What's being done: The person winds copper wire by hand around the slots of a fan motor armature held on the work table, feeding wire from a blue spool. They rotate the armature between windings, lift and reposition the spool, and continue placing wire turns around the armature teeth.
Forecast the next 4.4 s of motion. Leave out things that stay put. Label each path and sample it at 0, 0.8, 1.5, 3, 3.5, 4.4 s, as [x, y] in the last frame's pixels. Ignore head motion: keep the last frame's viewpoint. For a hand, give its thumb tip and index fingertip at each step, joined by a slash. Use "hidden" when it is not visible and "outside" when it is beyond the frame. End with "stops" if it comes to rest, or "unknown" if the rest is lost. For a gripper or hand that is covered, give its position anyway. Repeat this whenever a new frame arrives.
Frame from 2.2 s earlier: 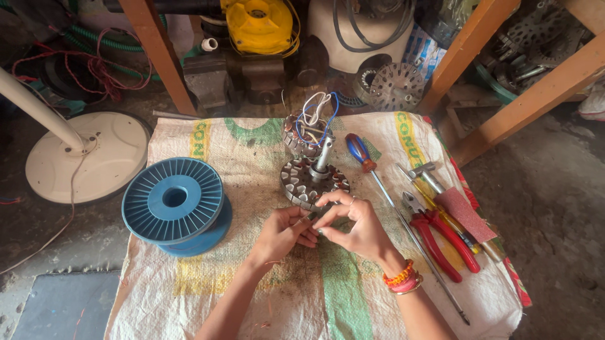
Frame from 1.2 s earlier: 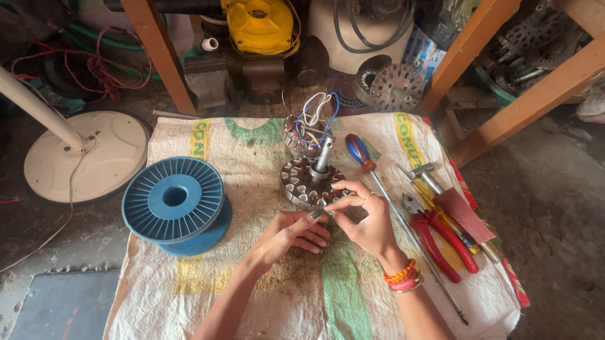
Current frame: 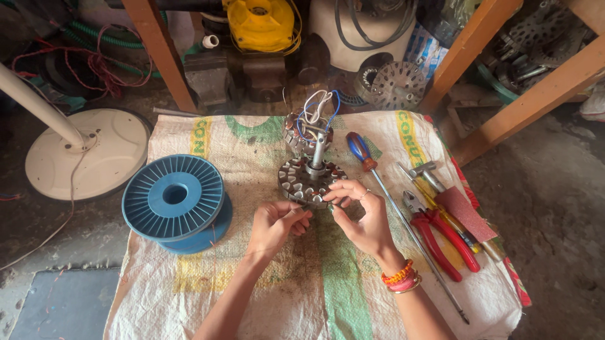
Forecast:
thin copper wire strand: [302, 210] [319, 208] [310, 220] [315, 216] [304, 210] [312, 202]
left hand: [301, 211]/[309, 215] [309, 210]/[322, 213] [309, 217]/[314, 216] [311, 215]/[321, 221] [309, 219]/[312, 217] [308, 212]/[311, 206]
right hand: [334, 207]/[332, 187] [338, 208]/[334, 202] [321, 234]/[318, 223] [326, 220]/[320, 197] [324, 222]/[312, 207] [322, 204]/[319, 196]

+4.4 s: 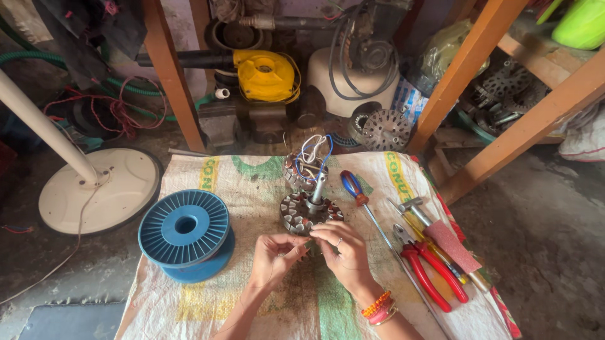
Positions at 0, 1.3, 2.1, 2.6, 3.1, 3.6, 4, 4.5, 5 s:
thin copper wire strand: [308, 237] [305, 258] [314, 251] [316, 241] [304, 252] [307, 252] [318, 248] [313, 255] [306, 243]
left hand: [304, 247]/[308, 242] [305, 248]/[308, 247] [310, 254]/[315, 253] [305, 248]/[310, 247] [305, 250]/[308, 248] [299, 249]/[303, 245] [308, 255]/[315, 254] [309, 250]/[314, 252] [311, 256]/[301, 254]
right hand: [318, 239]/[315, 231] [309, 263]/[307, 261] [321, 239]/[313, 231] [330, 245]/[325, 242] [315, 260]/[307, 255] [320, 241]/[315, 231] [325, 237]/[321, 232] [318, 259]/[315, 256] [341, 231]/[334, 223]

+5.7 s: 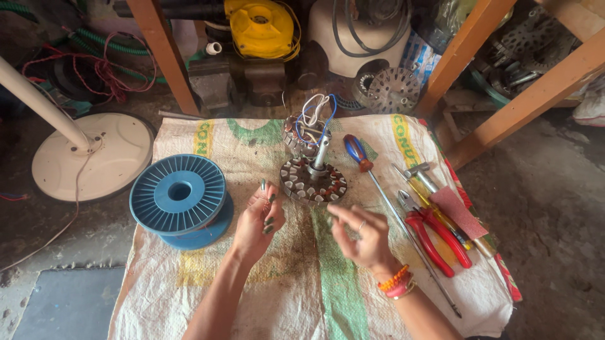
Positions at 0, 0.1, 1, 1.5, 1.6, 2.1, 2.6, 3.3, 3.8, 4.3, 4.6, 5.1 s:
blue spool of copper wire: [181, 200] [181, 200] [181, 200] [181, 200] [181, 200] [181, 200] [181, 200] [181, 200] [186, 202] [211, 222] [197, 179] [225, 249]
thin copper wire strand: [295, 203] [297, 209] [285, 205] [298, 210] [311, 229] [176, 254] [164, 251] [254, 197] [252, 196] [263, 195] [229, 251] [261, 207]
left hand: [269, 189]/[277, 200] [268, 189]/[274, 198] [279, 211]/[276, 206] [292, 225]/[294, 212] [305, 240]/[320, 233] [337, 268]/[331, 253] [362, 285]/[356, 273] [306, 289]/[297, 262] [182, 213]/[175, 197] [165, 247]/[173, 237] [176, 225]/[182, 212] [170, 234]/[180, 225]
right hand: [334, 221]/[329, 210] [328, 238]/[323, 228] [420, 254]/[383, 239] [423, 159]/[410, 159] [373, 165]/[367, 162] [172, 257]/[180, 252] [166, 253]/[168, 248] [256, 200]/[254, 193] [257, 194]/[258, 188] [257, 194]/[263, 192] [240, 248]/[247, 249] [263, 205]/[282, 204]

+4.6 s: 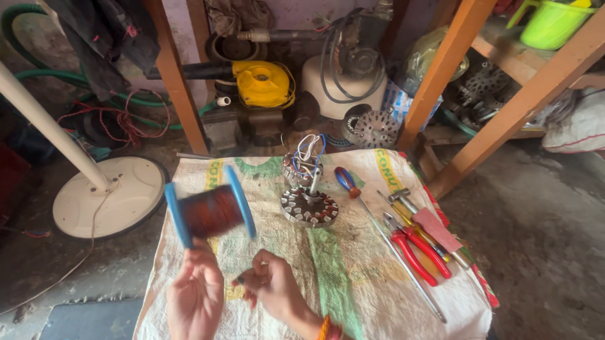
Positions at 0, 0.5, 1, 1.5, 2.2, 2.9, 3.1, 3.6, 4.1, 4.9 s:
blue spool of copper wire: [211, 211] [232, 278] [206, 222] [226, 254] [234, 221] [255, 273] [230, 224] [203, 221] [221, 226] [194, 213]
thin copper wire strand: [235, 280] [265, 236] [238, 291] [271, 259] [262, 269] [290, 241] [278, 263] [283, 256] [306, 208] [281, 208]
left hand: [187, 256]/[193, 244] [179, 267]/[188, 259] [185, 256]/[184, 233] [199, 263]/[201, 236] [198, 261]/[205, 248] [198, 268]/[209, 269] [203, 266]/[217, 249] [213, 247]/[182, 222] [191, 221]/[193, 204] [278, 213]/[293, 216]
right hand: [246, 277]/[252, 278] [267, 234]/[284, 233] [242, 294]/[248, 287] [275, 276]/[277, 261] [258, 267]/[261, 256] [292, 243]/[298, 232] [283, 262]/[280, 262] [288, 264]/[289, 264] [311, 211]/[310, 197] [289, 207]/[294, 187]

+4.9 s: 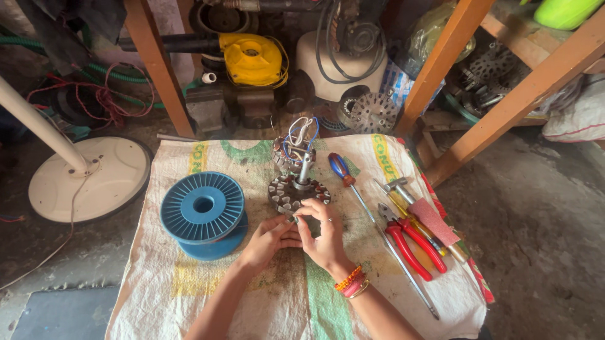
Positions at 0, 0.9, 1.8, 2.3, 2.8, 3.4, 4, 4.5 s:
thin copper wire strand: [293, 217] [281, 230] [302, 226] [302, 232] [276, 238] [278, 240] [279, 236] [287, 236]
left hand: [290, 221]/[302, 223] [293, 227]/[298, 230] [291, 225]/[300, 227] [298, 230]/[301, 227] [297, 231]/[301, 226] stops
right hand: [301, 218]/[306, 202] [310, 223]/[316, 198] [312, 224]/[319, 206] [310, 230]/[318, 209] [317, 223]/[321, 204] [319, 221]/[325, 207] [305, 235]/[302, 227] [300, 240]/[296, 234]

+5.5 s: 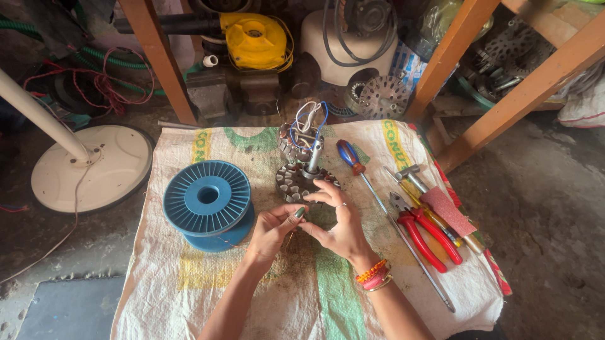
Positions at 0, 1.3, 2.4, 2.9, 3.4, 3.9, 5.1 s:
thin copper wire strand: [292, 228] [299, 213] [303, 210] [300, 222] [294, 218] [294, 212] [299, 202]
left hand: [300, 215]/[306, 210] [297, 211]/[305, 208] [301, 218]/[305, 211] [298, 212]/[304, 210] [294, 214]/[297, 210] stops
right hand: [300, 225]/[317, 181] [311, 214]/[303, 195] [313, 201]/[320, 176] [308, 223]/[305, 203] [307, 224]/[298, 197] [310, 206]/[311, 183] [311, 204]/[318, 188]

